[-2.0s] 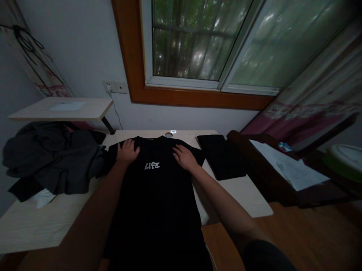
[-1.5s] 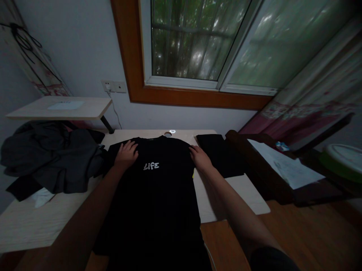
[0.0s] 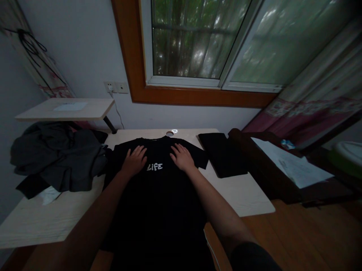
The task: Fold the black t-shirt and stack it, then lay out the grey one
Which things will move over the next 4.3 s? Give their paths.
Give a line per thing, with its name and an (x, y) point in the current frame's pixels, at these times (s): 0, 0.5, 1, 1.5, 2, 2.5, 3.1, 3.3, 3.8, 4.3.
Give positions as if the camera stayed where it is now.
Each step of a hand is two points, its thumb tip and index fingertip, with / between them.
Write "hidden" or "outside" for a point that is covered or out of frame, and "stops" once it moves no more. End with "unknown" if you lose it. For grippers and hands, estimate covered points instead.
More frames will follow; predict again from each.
left hand: (146, 158)/(147, 150) (149, 154)/(150, 146) (137, 155)/(135, 147) (133, 152)/(131, 145) stops
right hand: (171, 154)/(172, 147) (183, 151)/(183, 145) (183, 149)/(183, 143) (182, 146)/(181, 140) (182, 146)/(181, 140) (182, 146)/(181, 140) (183, 147)/(182, 140) (183, 146)/(182, 141) (188, 149)/(187, 147) (202, 165)/(204, 163)

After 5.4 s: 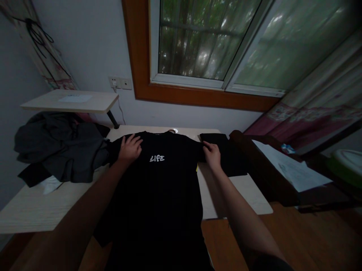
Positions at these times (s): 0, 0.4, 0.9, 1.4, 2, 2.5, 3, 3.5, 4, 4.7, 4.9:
black t-shirt with white LIFE print: (156, 181) (157, 181) (158, 181) (158, 181) (158, 181) (157, 182) (157, 182) (160, 182) (169, 183) stops
left hand: (141, 147)/(144, 140) (167, 160)/(170, 154) (164, 155)/(164, 150) (166, 153)/(168, 147) (158, 157)/(160, 149) (152, 154)/(151, 146) (136, 148)/(135, 141) (144, 156)/(145, 149) (156, 157)/(156, 149) (145, 150)/(143, 142) (142, 150)/(138, 142)
right hand: (206, 146)/(204, 142) (185, 154)/(176, 147) (194, 164)/(190, 155) (197, 164)/(194, 160) (195, 161)/(190, 159) (172, 149)/(174, 143) (186, 149)/(187, 145) (191, 151)/(192, 149) (201, 152)/(198, 150) (187, 149)/(191, 143) (190, 150)/(193, 144)

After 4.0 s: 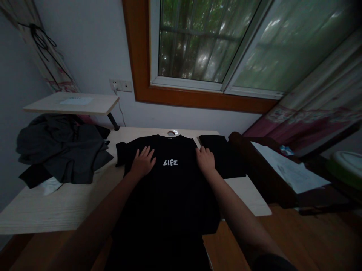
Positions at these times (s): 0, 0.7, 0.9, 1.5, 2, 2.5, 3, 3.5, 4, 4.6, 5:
left hand: (155, 159)/(155, 151) (144, 152)/(142, 144) (142, 152)/(138, 144) (128, 154)/(127, 147) (116, 157)/(115, 152) (119, 155)/(112, 147) (145, 164)/(148, 155) (132, 173)/(140, 164) (127, 170)/(134, 165) (126, 172)/(132, 169) (131, 165)/(132, 160)
right hand: (200, 153)/(197, 151) (186, 151)/(190, 145) (189, 152)/(192, 146) (190, 152)/(192, 146) (191, 152)/(192, 146) (191, 152)/(192, 147) (191, 152)/(192, 147) (191, 152)/(190, 147) (147, 183)/(145, 172) (155, 148)/(153, 146) (150, 139)/(146, 139)

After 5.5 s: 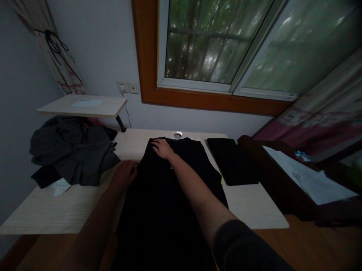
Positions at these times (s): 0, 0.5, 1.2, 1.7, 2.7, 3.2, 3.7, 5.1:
black t-shirt with white LIFE print: (171, 187) (172, 187) (172, 188) (163, 189) (165, 189) (165, 188) (165, 188) (163, 184)
left hand: (136, 169)/(139, 165) (135, 170)/(139, 164) (131, 169)/(135, 164) (125, 167)/(128, 162) (154, 151)/(150, 143) (153, 151)/(150, 143) (150, 151)/(151, 145) (140, 163)/(142, 156)
right hand: (153, 147)/(151, 143) (165, 153)/(162, 147) (202, 166)/(198, 160) (195, 165)/(191, 158) (185, 151)/(186, 144) (178, 157)/(180, 149) (193, 158)/(193, 151) (199, 165)/(195, 158)

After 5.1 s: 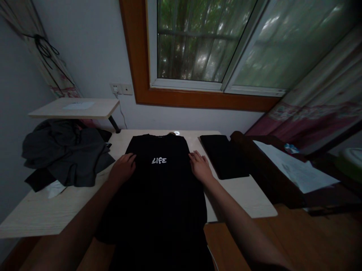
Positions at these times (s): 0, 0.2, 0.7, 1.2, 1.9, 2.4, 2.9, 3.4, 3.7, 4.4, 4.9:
black t-shirt with white LIFE print: (158, 182) (158, 178) (158, 173) (158, 173) (157, 170) (155, 162) (155, 159) (155, 160) (155, 160) (156, 156) (156, 153)
left hand: (135, 163)/(136, 156) (135, 157)/(137, 151) (137, 152)/(139, 146) (127, 165)/(127, 156) (127, 158)/(127, 150) (129, 149)/(129, 143) (130, 146)/(129, 140) (128, 163)/(129, 155) (127, 171)/(129, 162) (130, 158)/(130, 151) (132, 152)/(132, 144)
right hand: (192, 161)/(188, 155) (191, 156)/(187, 151) (189, 151)/(187, 145) (191, 157)/(188, 150) (191, 156)/(191, 150) (189, 147)/(188, 142) (188, 145)/(188, 139) (189, 155)/(189, 149) (191, 162)/(189, 155) (189, 153)/(187, 147) (189, 149)/(187, 143)

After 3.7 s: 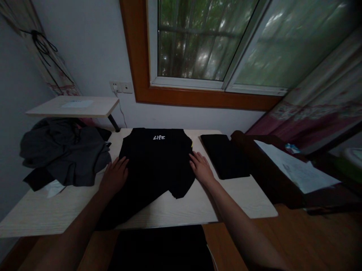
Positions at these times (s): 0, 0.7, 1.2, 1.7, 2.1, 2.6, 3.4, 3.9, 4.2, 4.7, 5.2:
black t-shirt with white LIFE print: (156, 160) (156, 156) (156, 153) (156, 155) (156, 156) (159, 165) (159, 167) (160, 167) (160, 167) (158, 171) (158, 171)
left hand: (126, 170)/(129, 161) (130, 158)/(130, 150) (132, 151)/(132, 144) (130, 161)/(134, 158) (130, 165)/(135, 163) (130, 165)/(135, 164) (127, 175)/(130, 172) (116, 184)/(116, 174) (118, 194)/(119, 174) unknown
right hand: (191, 161)/(190, 155) (190, 153)/(188, 147) (189, 149)/(187, 143) (182, 182)/(181, 175) (192, 178)/(190, 178) (216, 179)/(217, 185) (198, 192)/(205, 197) (200, 175)/(201, 178) (202, 180)/(202, 173) (206, 192)/(203, 188) (201, 181)/(201, 180)

